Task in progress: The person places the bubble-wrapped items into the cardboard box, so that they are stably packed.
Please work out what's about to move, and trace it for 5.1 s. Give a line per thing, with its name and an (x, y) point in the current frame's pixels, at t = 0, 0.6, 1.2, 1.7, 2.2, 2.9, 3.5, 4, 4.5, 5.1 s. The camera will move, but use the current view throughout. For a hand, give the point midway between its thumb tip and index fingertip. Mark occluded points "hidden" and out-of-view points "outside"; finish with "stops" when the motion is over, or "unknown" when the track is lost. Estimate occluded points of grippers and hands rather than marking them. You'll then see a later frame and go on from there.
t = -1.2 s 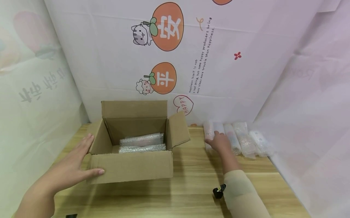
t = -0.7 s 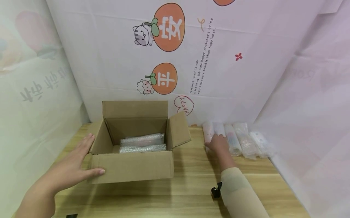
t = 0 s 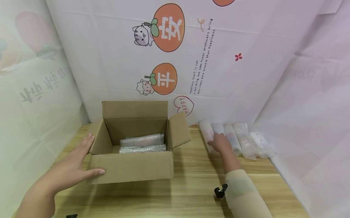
pale pink bubble-wrapped tube: (208, 135) (207, 124) (204, 114) (192, 104) (168, 111) (142, 127) (138, 136) (137, 143) (140, 150) (143, 149)
right hand: (215, 138) (215, 129) (214, 120) (204, 112) (183, 116) (161, 129) (155, 136) (153, 140) (154, 140) (179, 113)

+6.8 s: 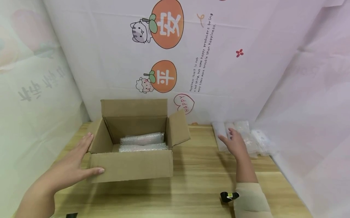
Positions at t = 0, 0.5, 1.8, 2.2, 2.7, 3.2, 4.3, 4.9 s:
white bubble-wrapped tube: (220, 134) (220, 134) (219, 139) (218, 141) (217, 142) (217, 140) (208, 116) (187, 108)
right hand: (227, 131) (225, 135) (225, 146) (227, 144) (229, 143) (230, 139) (228, 116) (208, 106)

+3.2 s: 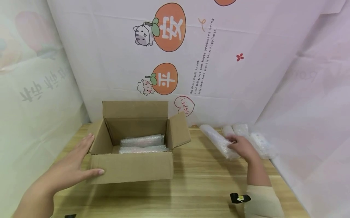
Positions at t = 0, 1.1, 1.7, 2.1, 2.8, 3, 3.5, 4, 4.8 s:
white bubble-wrapped tube: (219, 142) (212, 118) (192, 110) (168, 107) (145, 111) (141, 113) (138, 123) (140, 140) (140, 140)
right hand: (230, 141) (229, 118) (209, 109) (189, 106) (163, 107) (159, 108) (154, 115) (157, 118) (189, 102)

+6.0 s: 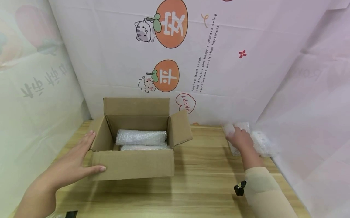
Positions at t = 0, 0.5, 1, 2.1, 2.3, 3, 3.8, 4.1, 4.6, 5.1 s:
pink and teal bubble-wrapped tube: (231, 138) (231, 136) (232, 137) (226, 138) (224, 137) (215, 120) (191, 105) (179, 106) (147, 122) (138, 142)
right hand: (234, 133) (237, 142) (239, 142) (233, 139) (231, 138) (226, 124) (208, 109) (196, 109) (167, 123) (156, 138)

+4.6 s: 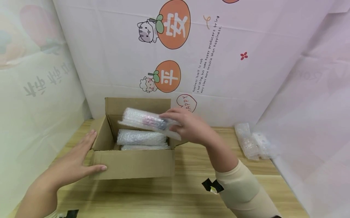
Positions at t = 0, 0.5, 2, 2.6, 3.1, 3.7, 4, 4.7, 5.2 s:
pink and teal bubble-wrapped tube: (149, 122) (140, 141) (144, 145) stops
right hand: (168, 124) (158, 138) (165, 123) (203, 111) (228, 118) (242, 131) (245, 139) (248, 145) (248, 145)

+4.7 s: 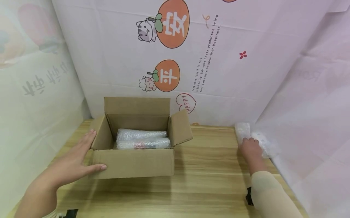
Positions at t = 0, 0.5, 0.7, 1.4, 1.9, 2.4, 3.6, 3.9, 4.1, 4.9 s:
wide cream bubble-wrapped packet: (244, 134) (244, 135) (244, 135) (234, 130) (218, 123) (204, 116) (162, 103) (142, 115) (135, 121) (131, 138)
right hand: (247, 144) (247, 144) (248, 143) (242, 137) (230, 132) (222, 127) (183, 113) (165, 122) (158, 127) (150, 141)

